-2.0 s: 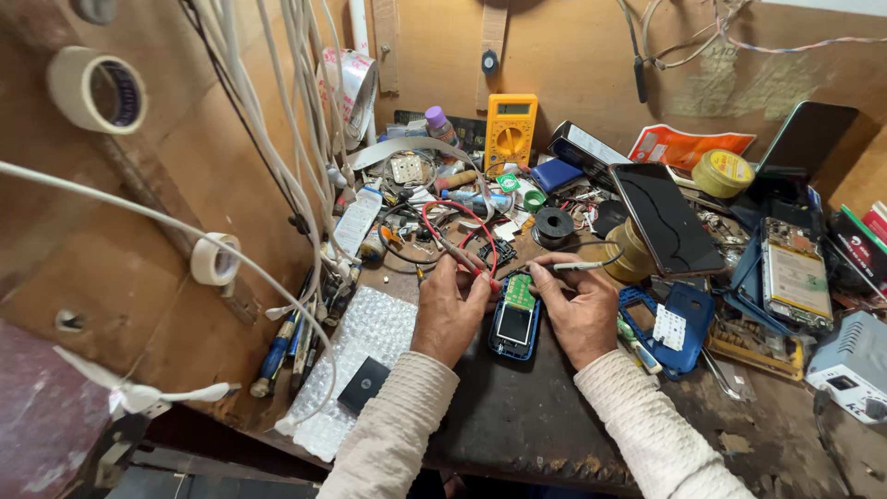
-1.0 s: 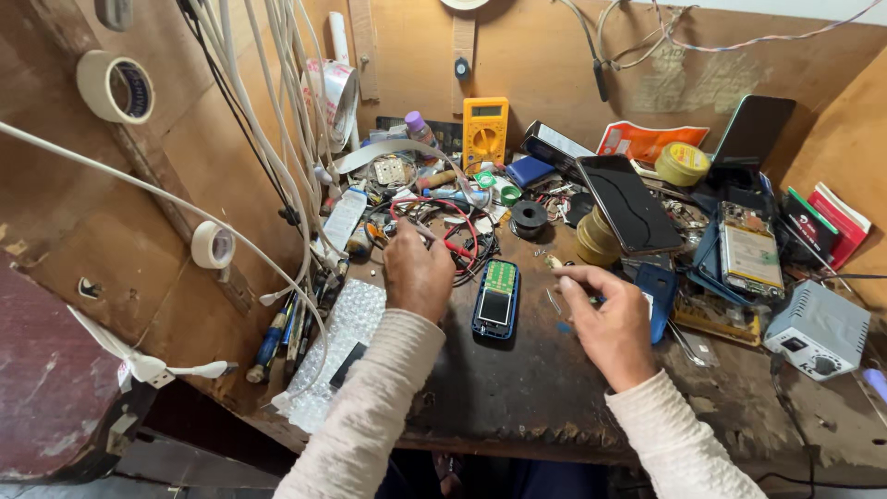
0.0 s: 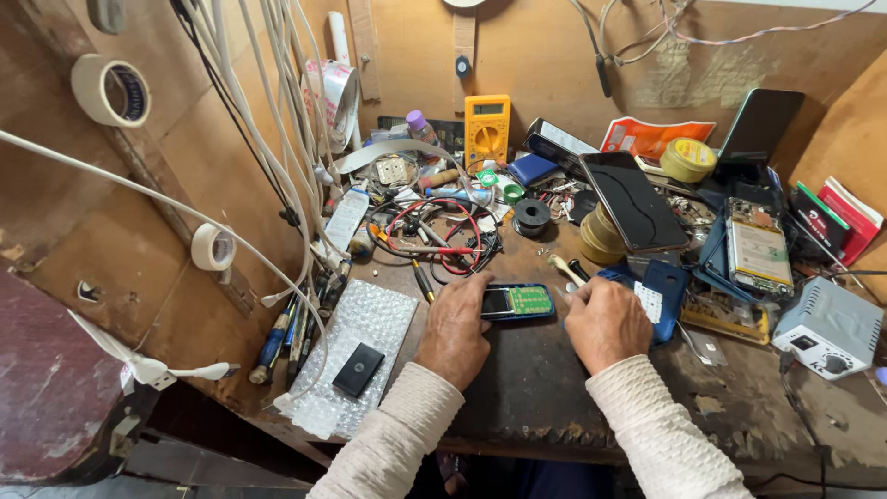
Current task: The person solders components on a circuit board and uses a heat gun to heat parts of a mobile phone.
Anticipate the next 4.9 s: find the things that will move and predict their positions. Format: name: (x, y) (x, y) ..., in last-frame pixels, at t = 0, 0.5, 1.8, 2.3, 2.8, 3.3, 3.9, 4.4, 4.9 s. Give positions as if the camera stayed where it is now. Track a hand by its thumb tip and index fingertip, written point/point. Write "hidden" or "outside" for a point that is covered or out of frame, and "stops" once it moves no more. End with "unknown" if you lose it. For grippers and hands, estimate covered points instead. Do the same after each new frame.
blue keypad phone with exposed green board: (516, 302) (514, 306) (527, 279) (529, 279) (530, 284) hidden hidden hidden (530, 271)
left hand: (479, 326)/(490, 278) (466, 319)/(490, 263) (445, 282)/(447, 275) (445, 294)/(453, 272) (484, 282)/(474, 291) (472, 356)/(464, 382) outside (49, 137)/outside (105, 163)/(68, 148)
right hand: (568, 296)/(581, 302) (522, 328)/(534, 284) (521, 310)/(560, 314) (512, 313)/(563, 305) (525, 306)/(568, 293) (529, 321)/(544, 297) outside (38, 183)/outside (54, 194)/(15, 96)

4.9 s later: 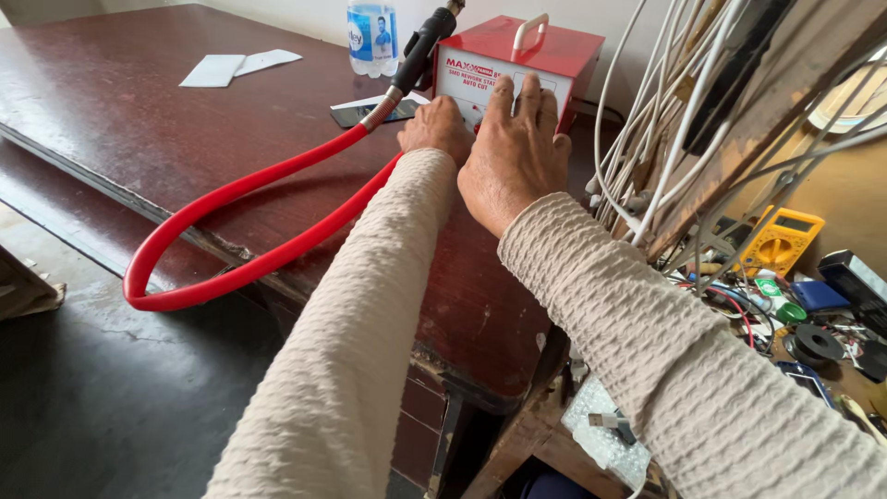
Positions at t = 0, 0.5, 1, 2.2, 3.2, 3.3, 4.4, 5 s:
black heat gun with red hose: (421, 50) (421, 50) (431, 47) outside outside outside (533, 66) (521, 67)
left hand: (473, 138)/(447, 117) (459, 126)/(450, 126) (421, 74)/(407, 67) outside unknown
right hand: (487, 155)/(513, 77) (484, 166)/(495, 126) (476, 182)/(502, 139) (444, 144)/(472, 95) unknown

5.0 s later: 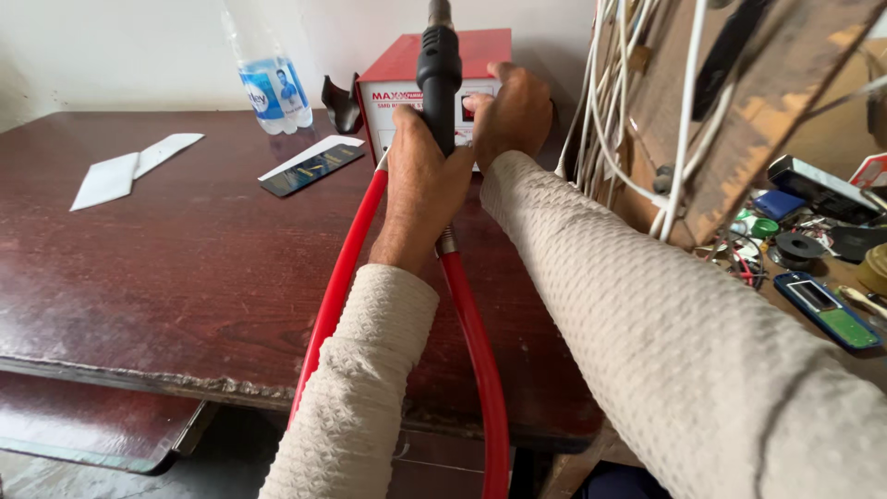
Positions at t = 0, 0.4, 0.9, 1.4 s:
black heat gun with red hose: (438, 83) (414, 96) (294, 113) outside
left hand: (461, 148)/(424, 128) (439, 160)/(403, 142) (324, 140)/(325, 136) outside
right hand: (475, 100)/(496, 69) (477, 101)/(496, 75) (413, 103)/(372, 121) unknown

